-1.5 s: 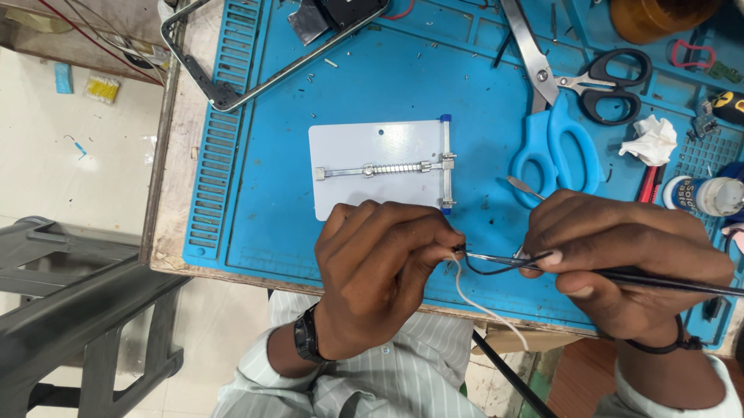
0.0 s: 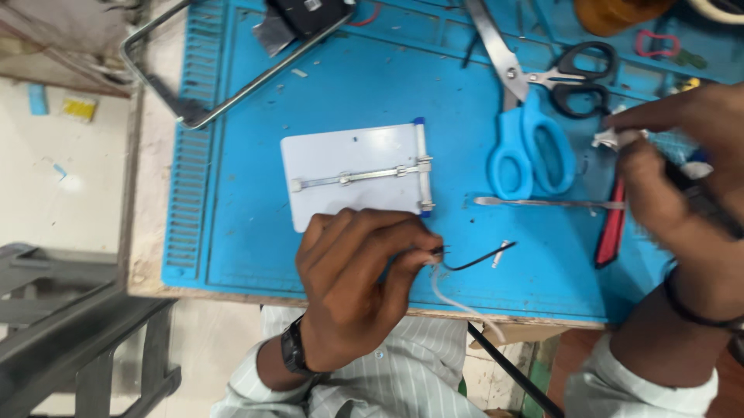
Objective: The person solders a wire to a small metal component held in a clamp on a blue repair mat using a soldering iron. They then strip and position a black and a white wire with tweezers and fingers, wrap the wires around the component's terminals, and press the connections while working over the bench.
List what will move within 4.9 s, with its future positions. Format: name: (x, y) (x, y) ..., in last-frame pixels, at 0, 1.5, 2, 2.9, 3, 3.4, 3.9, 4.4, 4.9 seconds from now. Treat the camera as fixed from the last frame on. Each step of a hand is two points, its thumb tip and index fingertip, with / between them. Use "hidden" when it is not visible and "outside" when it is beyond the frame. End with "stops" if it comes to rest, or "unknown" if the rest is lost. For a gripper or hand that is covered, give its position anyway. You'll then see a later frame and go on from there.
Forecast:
black tweezers: (694, 195) (584, 300) (578, 296) (570, 309) (577, 306) (578, 305) (572, 320) (590, 286) (591, 281)
left hand: (429, 246)/(424, 239) (438, 247)/(433, 235) (432, 246)/(431, 234) (434, 246)/(433, 235) (434, 247)/(432, 237) (440, 249)/(435, 238) (441, 245)/(435, 233) (438, 248)/(431, 238) (445, 252)/(434, 239)
right hand: (623, 149)/(619, 143) (535, 292)/(540, 268) (522, 297)/(530, 272) (519, 304)/(523, 284) (527, 303)/(530, 285) (529, 306)/(537, 288) (541, 336)/(527, 290) (532, 287)/(532, 266) (535, 273)/(544, 261)

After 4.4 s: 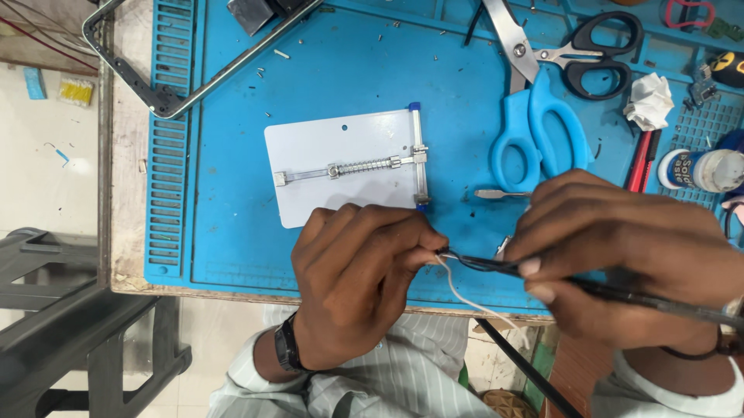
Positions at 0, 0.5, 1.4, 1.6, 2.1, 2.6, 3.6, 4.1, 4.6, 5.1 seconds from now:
black tweezers: (599, 289) (599, 283) (590, 308) (596, 313) (595, 318) (595, 309) (590, 306) (593, 285) (601, 289) (592, 295)
left hand: (436, 245)/(429, 235) (444, 249)/(431, 236) (445, 255)/(428, 239) (446, 254)/(429, 242) (445, 254)/(429, 242) (442, 255)/(427, 244) (442, 248)/(428, 233) (440, 244)/(432, 233) (445, 259)/(429, 247) (448, 255)/(431, 242)
right hand: (535, 288)/(536, 266) (539, 273)/(550, 261) (548, 317)/(547, 288) (547, 325)/(539, 292) (540, 321)/(536, 297) (546, 315)/(547, 295) (546, 307)/(545, 286) (550, 298)/(543, 273) (563, 290)/(573, 274) (544, 298)/(556, 280)

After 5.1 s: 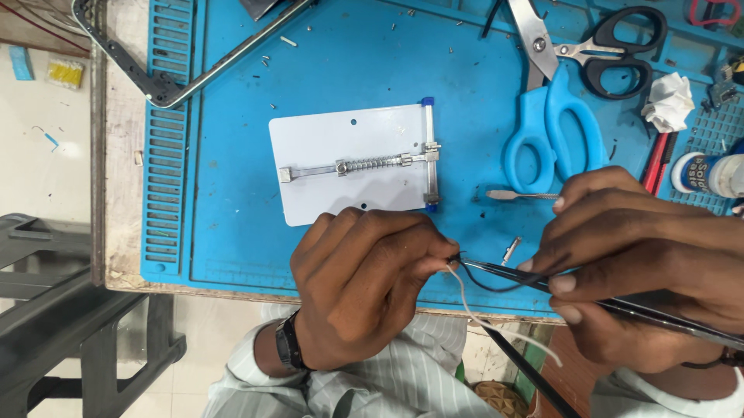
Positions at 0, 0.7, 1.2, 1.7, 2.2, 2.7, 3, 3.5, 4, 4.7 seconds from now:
black tweezers: (604, 302) outside (738, 124) (721, 119) (691, 188) (574, 218) (567, 219) (588, 190) (488, 164) (486, 157)
small component with black and white wires: (455, 260) (439, 265) (424, 266) (425, 250) (443, 233) (460, 246) (468, 257) (483, 207) (434, 170) (432, 154)
left hand: (457, 257)/(439, 243) (436, 258)/(425, 245) (418, 257)/(412, 249) (412, 247)/(410, 239) (437, 242)/(428, 234) (457, 253)/(443, 241) (462, 256)/(448, 246) (444, 256)/(427, 253) (358, 243)/(330, 226) (400, 198)/(395, 130)
right hand: (554, 303)/(568, 286) (715, 143)/(729, 117) (692, 131)/(706, 111) (696, 85)/(719, 77) (620, 171)/(656, 151) (503, 247)/(518, 220) (494, 262)/(514, 229) (496, 224)/(525, 200) (448, 183)/(454, 171) (455, 167)/(455, 163)

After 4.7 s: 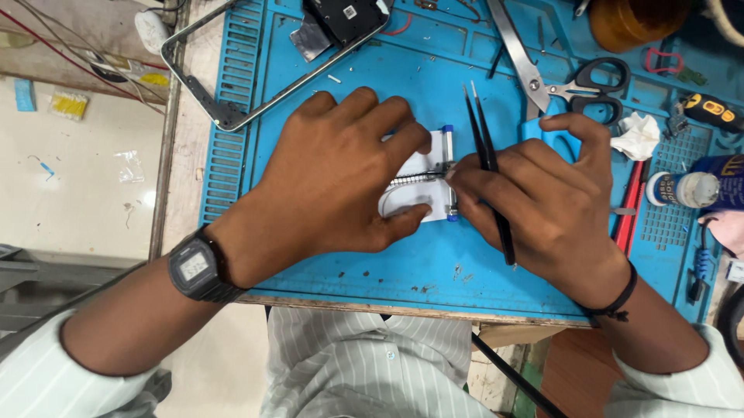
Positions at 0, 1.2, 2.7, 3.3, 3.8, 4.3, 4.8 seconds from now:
left hand: (416, 212)/(413, 152) (422, 188)/(406, 171) (420, 190)/(419, 173) (415, 186)/(418, 180) (419, 184)/(417, 174) (413, 182)/(421, 170) (420, 188)/(433, 173)

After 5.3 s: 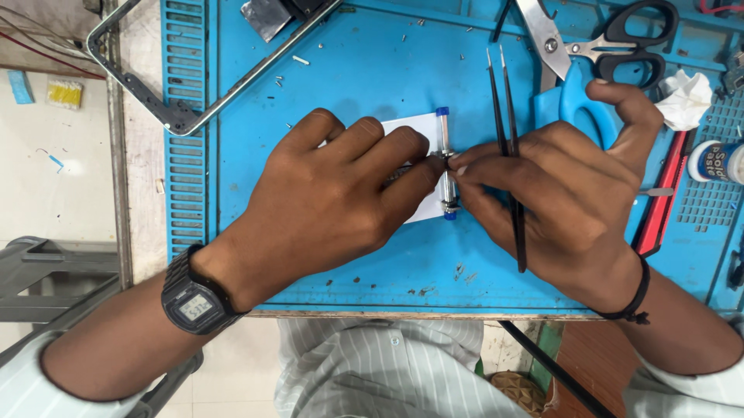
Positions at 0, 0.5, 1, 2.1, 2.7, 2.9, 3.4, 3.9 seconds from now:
black tweezers: (509, 157) (500, 167) (492, 174) (508, 158) (519, 149) (511, 152) (499, 156) (503, 157)
left hand: (412, 179)/(418, 164) (414, 173)/(424, 159) (420, 178)/(426, 165) (417, 201)/(421, 181) (417, 180)/(421, 170) (423, 174)/(423, 166) (418, 183)/(409, 164) (420, 186)/(415, 163)

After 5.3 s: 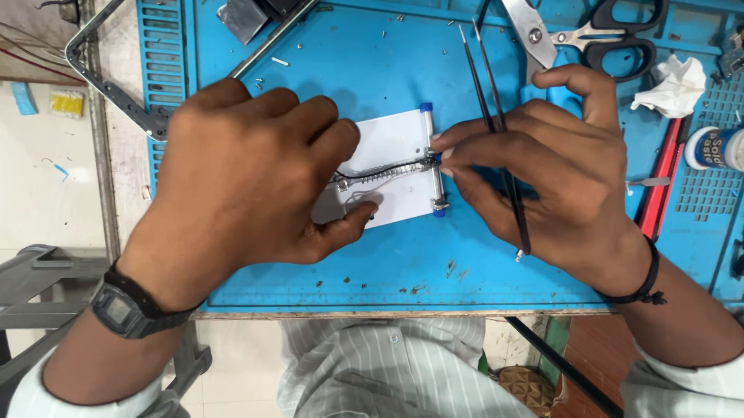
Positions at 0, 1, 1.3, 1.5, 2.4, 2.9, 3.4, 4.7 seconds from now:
black tweezers: (500, 137) (485, 150) (490, 144) (497, 143) (517, 137) (511, 148) (496, 147) (484, 144)
small component with black and white wires: (434, 159) (418, 163) (419, 164) (421, 161) (426, 165) (428, 180) (427, 163) (423, 161)
left hand: (361, 194)/(320, 155) (400, 199)/(383, 167) (408, 199)/(392, 166) (402, 194)/(383, 161) (404, 174)/(390, 161) (413, 189)/(392, 184) (418, 188)/(396, 156) (410, 181)/(406, 167)
right hand: (454, 162)/(462, 164) (443, 165)/(458, 178) (443, 165)/(455, 171) (441, 167)/(457, 168) (447, 166)/(475, 155) (437, 181)/(468, 183) (447, 167)/(457, 167) (441, 169)/(453, 167)

